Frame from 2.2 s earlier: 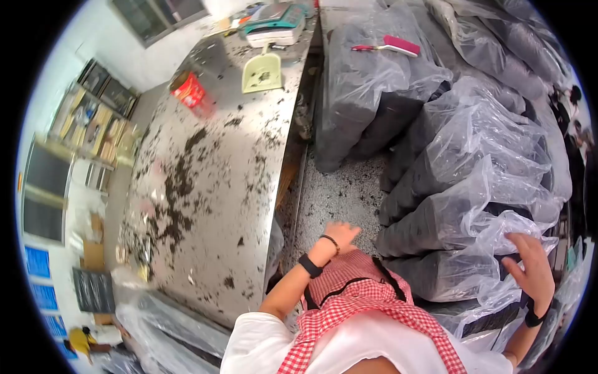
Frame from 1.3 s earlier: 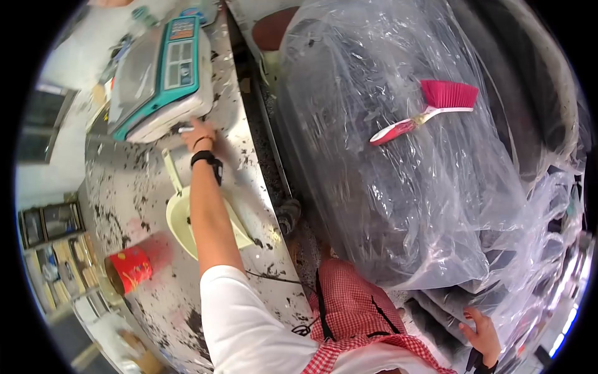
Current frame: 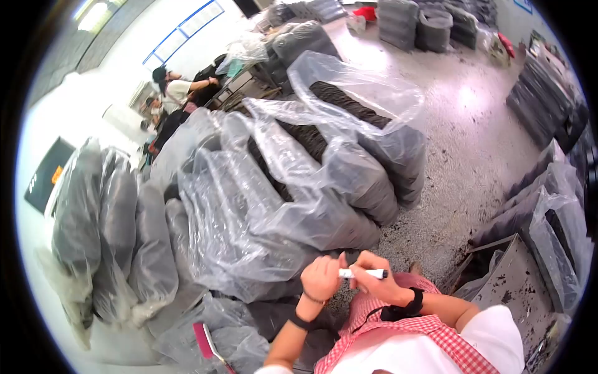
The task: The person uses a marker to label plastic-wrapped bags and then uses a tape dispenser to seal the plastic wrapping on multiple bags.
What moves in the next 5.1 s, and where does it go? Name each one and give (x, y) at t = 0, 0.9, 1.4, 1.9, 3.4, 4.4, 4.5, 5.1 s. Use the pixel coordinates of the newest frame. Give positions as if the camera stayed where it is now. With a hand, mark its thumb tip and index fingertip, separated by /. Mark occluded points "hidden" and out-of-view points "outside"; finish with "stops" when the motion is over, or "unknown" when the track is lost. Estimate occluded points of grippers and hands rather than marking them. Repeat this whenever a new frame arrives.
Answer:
white marker pen: (363, 274) (494, 150) (481, 154) (479, 164) (472, 170) (468, 169) (468, 168) (461, 114)
left hand: (341, 257)/(333, 266) (427, 136)/(426, 134) (426, 135)/(426, 132) (427, 135)/(425, 133) (425, 134)/(422, 132) (423, 136)/(419, 133) (423, 137)/(419, 134) (411, 165)/(410, 162)
right hand: (352, 269)/(355, 272) (453, 178)/(450, 177) (444, 170)/(442, 170) (444, 184)/(441, 183) (439, 187)/(437, 187) (437, 190)/(434, 190) (437, 191)/(435, 191) (459, 147)/(457, 148)

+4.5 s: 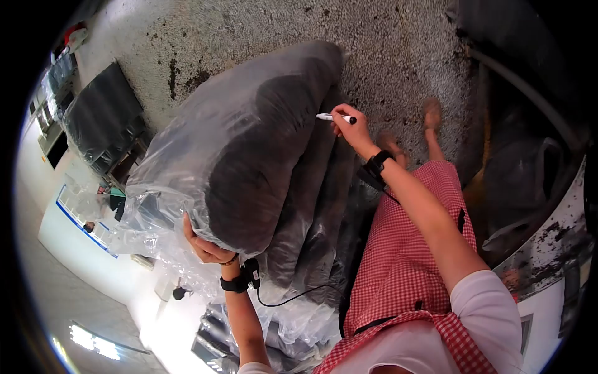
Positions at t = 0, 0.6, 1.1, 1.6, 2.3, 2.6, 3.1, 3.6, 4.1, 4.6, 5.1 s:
white marker pen: (336, 118) (233, 38) (97, 115) (131, 185) (149, 189) (151, 175) (166, 150) (162, 152) (102, 246) (81, 292) outside
left hand: (197, 237)/(186, 214) (256, 264)/(248, 246) (241, 236)/(227, 239) (118, 198)/(120, 204) (146, 217)/(145, 217) (147, 218)/(146, 217) (147, 217)/(148, 216) (146, 218)/(146, 218) (116, 238)/(118, 243) (85, 292)/(88, 303) outside
right hand: (333, 111)/(331, 114) (231, 59)/(235, 55) (94, 118)/(99, 115) (129, 186)/(132, 185) (150, 191)/(152, 190) (152, 177)/(154, 176) (166, 153)/(168, 150) (162, 154)/(164, 152) (103, 248)/(105, 244) (87, 306)/(88, 302) outside

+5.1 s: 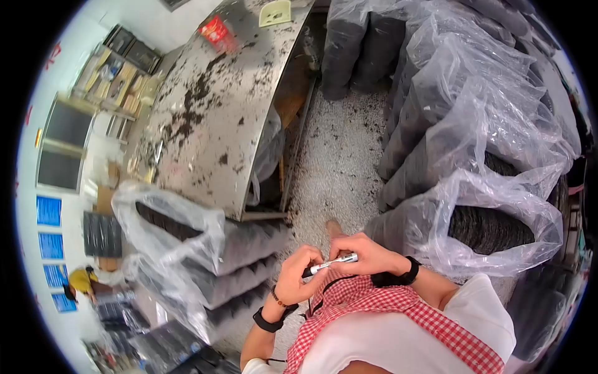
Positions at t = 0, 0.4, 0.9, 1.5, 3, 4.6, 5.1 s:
white marker pen: (331, 263) (299, 98) (265, 4) (300, 2) hidden hidden hidden
left hand: (327, 267)/(320, 260) (286, 85)/(292, 86) (257, 1)/(261, 2) (256, 29)/(255, 34) (120, 233)/(46, 264) outside unknown
right hand: (336, 264)/(335, 257) (294, 103)/(299, 99) (263, 6)/(266, 5) (302, 1)/(301, 4) unknown

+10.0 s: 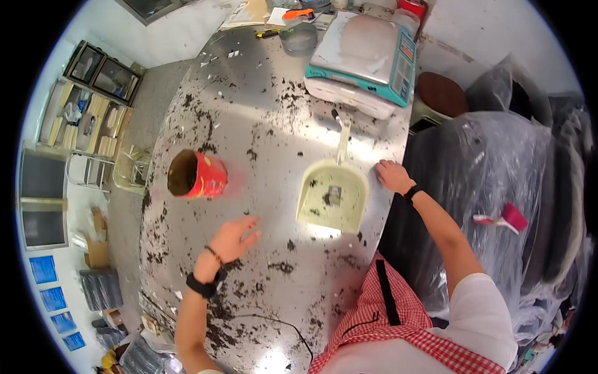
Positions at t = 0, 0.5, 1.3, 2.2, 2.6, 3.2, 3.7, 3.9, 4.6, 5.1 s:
orange and blue tape dispenser: (298, 15) (298, 15) (298, 15) (286, 6) (233, 74) (248, 367) outside outside outside outside
left hand: (258, 232)/(258, 217) (296, 73)/(294, 66) (296, 36)/(294, 37) (292, 13)/(293, 9) (246, 100)/(240, 93) outside outside outside outside outside
right hand: (382, 177)/(381, 168) (355, 131)/(346, 119) (363, 143)/(356, 138) (362, 151)/(356, 146) (357, 130)/(348, 121) (289, 366)/(258, 336) outside outside outside outside

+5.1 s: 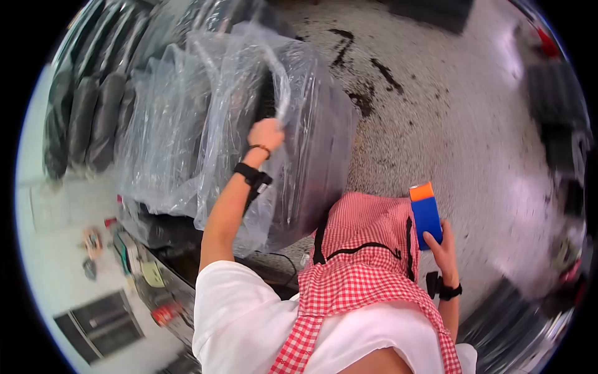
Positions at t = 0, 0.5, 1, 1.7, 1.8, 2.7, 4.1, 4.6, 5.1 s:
orange and blue tape dispenser: (425, 216) (444, 107) (447, 53) (453, 117) (451, 126) (349, 123) (372, 127) (391, 120) (388, 122)
clear plastic bag of dark stacks: (280, 145) (287, 141) (382, 134) (408, 178) (407, 178) (383, 170) stops
left hand: (281, 130)/(276, 126) (233, 125)/(229, 126) (378, 143)/(375, 145) (465, 188)/(462, 184) (462, 185)/(460, 181) (343, 184)/(334, 185) (375, 145)/(367, 142) (363, 128)/(358, 123) (375, 128)/(371, 125)
right hand: (426, 230)/(433, 223) (453, 124)/(454, 119) (453, 57)/(448, 59) (457, 118)/(456, 118) (455, 128)/(455, 126) (355, 129)/(353, 124) (372, 121)/(373, 124) (390, 112)/(392, 115) (384, 124)/(382, 120)

